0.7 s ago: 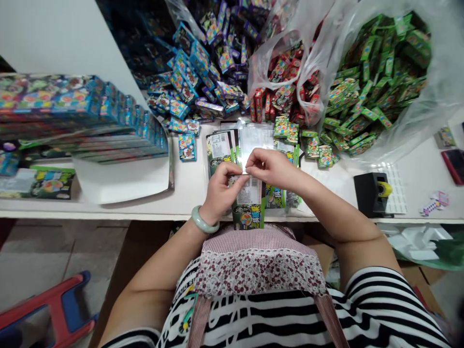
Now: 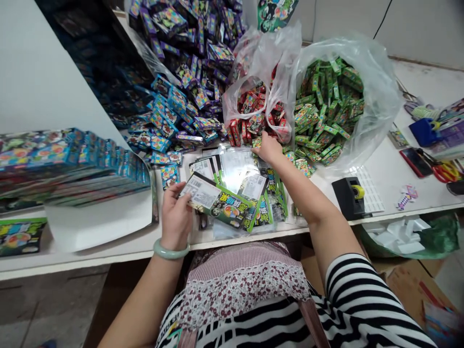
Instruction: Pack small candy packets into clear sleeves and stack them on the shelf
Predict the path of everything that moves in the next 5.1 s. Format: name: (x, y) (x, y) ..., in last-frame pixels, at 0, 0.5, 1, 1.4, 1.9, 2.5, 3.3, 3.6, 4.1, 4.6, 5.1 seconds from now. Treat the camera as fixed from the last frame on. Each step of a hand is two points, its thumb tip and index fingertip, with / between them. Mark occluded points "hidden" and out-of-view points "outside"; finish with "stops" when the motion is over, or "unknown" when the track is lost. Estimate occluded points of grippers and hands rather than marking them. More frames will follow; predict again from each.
clear sleeve with green and black printed card: (219, 203) (229, 207) (219, 193) (217, 195) (225, 204) (224, 205) (211, 191) (210, 192) (209, 192) (207, 194) (214, 198)
green candy packet: (257, 144) (255, 170) (250, 176) (246, 181) (254, 199) (256, 205) hidden hidden hidden hidden hidden
red candy packet: hidden hidden hidden hidden hidden hidden hidden hidden (255, 127) (255, 181) (258, 177)
left hand: (191, 192)/(183, 185) (217, 215)/(221, 185) (217, 212)/(213, 178) (219, 213)/(211, 180) (224, 222)/(221, 187) (221, 224)/(220, 189) (217, 211)/(206, 178) (213, 211)/(202, 179) (211, 210)/(200, 179) (211, 214)/(197, 182) (216, 217)/(206, 184)
right hand: (255, 149)/(264, 135) (253, 161)/(248, 162) (252, 186)/(254, 166) (252, 196)/(237, 175) (262, 210)/(246, 193) (264, 216)/(244, 202) (251, 145)/(247, 138) (254, 135)/(256, 114) (258, 130)/(255, 120) (249, 171)/(246, 166) (255, 191)/(249, 172)

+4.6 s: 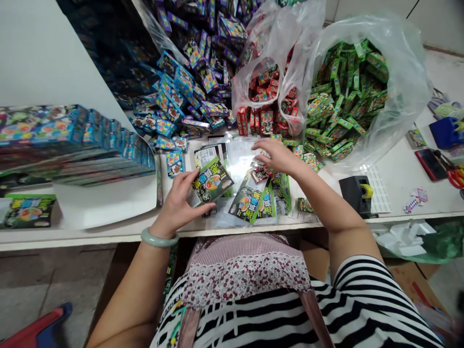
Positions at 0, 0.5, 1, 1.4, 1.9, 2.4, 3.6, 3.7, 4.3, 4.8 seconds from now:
clear sleeve with green and black printed card: (211, 183) (218, 187) (227, 197) (220, 191) (199, 183) (192, 183) (224, 195) (222, 191) (198, 188) (208, 187)
red candy packet: (260, 173) (264, 169) (255, 194) hidden hidden hidden hidden hidden hidden hidden
purple candy packet: hidden hidden hidden hidden hidden (206, 105) (245, 186) (238, 181) hidden hidden
blue candy packet: hidden hidden hidden hidden hidden hidden (214, 128) (214, 128) (213, 121) (243, 153)
left hand: (215, 203)/(202, 170) (219, 207)/(211, 173) (224, 214)/(220, 181) (223, 210)/(213, 177) (204, 200)/(185, 169) (197, 200)/(175, 170) (222, 214)/(215, 180) (221, 212)/(210, 178) (204, 207)/(184, 176) (211, 205)/(194, 174)
right hand: (255, 162)/(252, 157) (260, 183)/(255, 163) (260, 201)/(244, 186) (239, 200)/(224, 183) (214, 136)/(206, 131) (205, 114)/(208, 105) (249, 202)/(232, 176) (242, 203)/(228, 170) (215, 133)/(220, 117) (248, 161)/(250, 137)

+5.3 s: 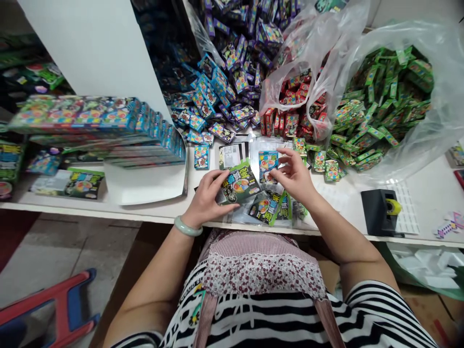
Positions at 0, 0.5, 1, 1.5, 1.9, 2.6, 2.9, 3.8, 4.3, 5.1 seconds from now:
clear sleeve with green and black printed card: (238, 184) (241, 187) (240, 183) (250, 204) (252, 204) (253, 205) (253, 208) (252, 210) (250, 204) (257, 207)
blue candy packet: (268, 166) (266, 178) hidden hidden hidden hidden hidden hidden hidden hidden
left hand: (237, 204)/(230, 170) (239, 205)/(233, 172) (244, 202)/(232, 171) (240, 197)/(231, 173) (241, 200)/(237, 181) (242, 200)/(240, 185) (239, 186)/(241, 187) (245, 196)/(246, 195) (242, 186)/(239, 180) (251, 189)/(248, 183)
right hand: (276, 167)/(284, 145) (269, 182)/(267, 163) (256, 186)/(254, 174) (263, 187)/(269, 171) (266, 189)/(272, 175) (265, 187)/(265, 183) (265, 186)/(267, 186) (260, 198)/(265, 197) (332, 186)/(328, 183) (343, 191)/(344, 194)

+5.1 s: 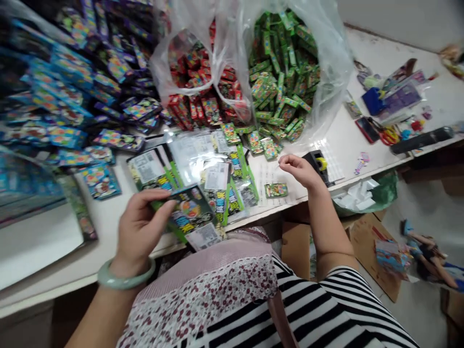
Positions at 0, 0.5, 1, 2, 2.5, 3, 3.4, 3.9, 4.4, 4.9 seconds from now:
clear sleeve with green and black printed card: (193, 217) (188, 221) (190, 218) outside outside hidden hidden hidden hidden hidden
stack of filled candy sleeves: (28, 186) (28, 186) (28, 186) (28, 186) outside outside outside outside outside outside
left hand: (177, 201)/(169, 196) (167, 202)/(173, 201) (182, 196)/(170, 195) outside unknown
right hand: (277, 166)/(281, 168) (179, 194)/(186, 194) (181, 190)/(185, 189) outside outside outside (38, 265)/outside (3, 256)/outside (17, 216)/outside (12, 211)/outside

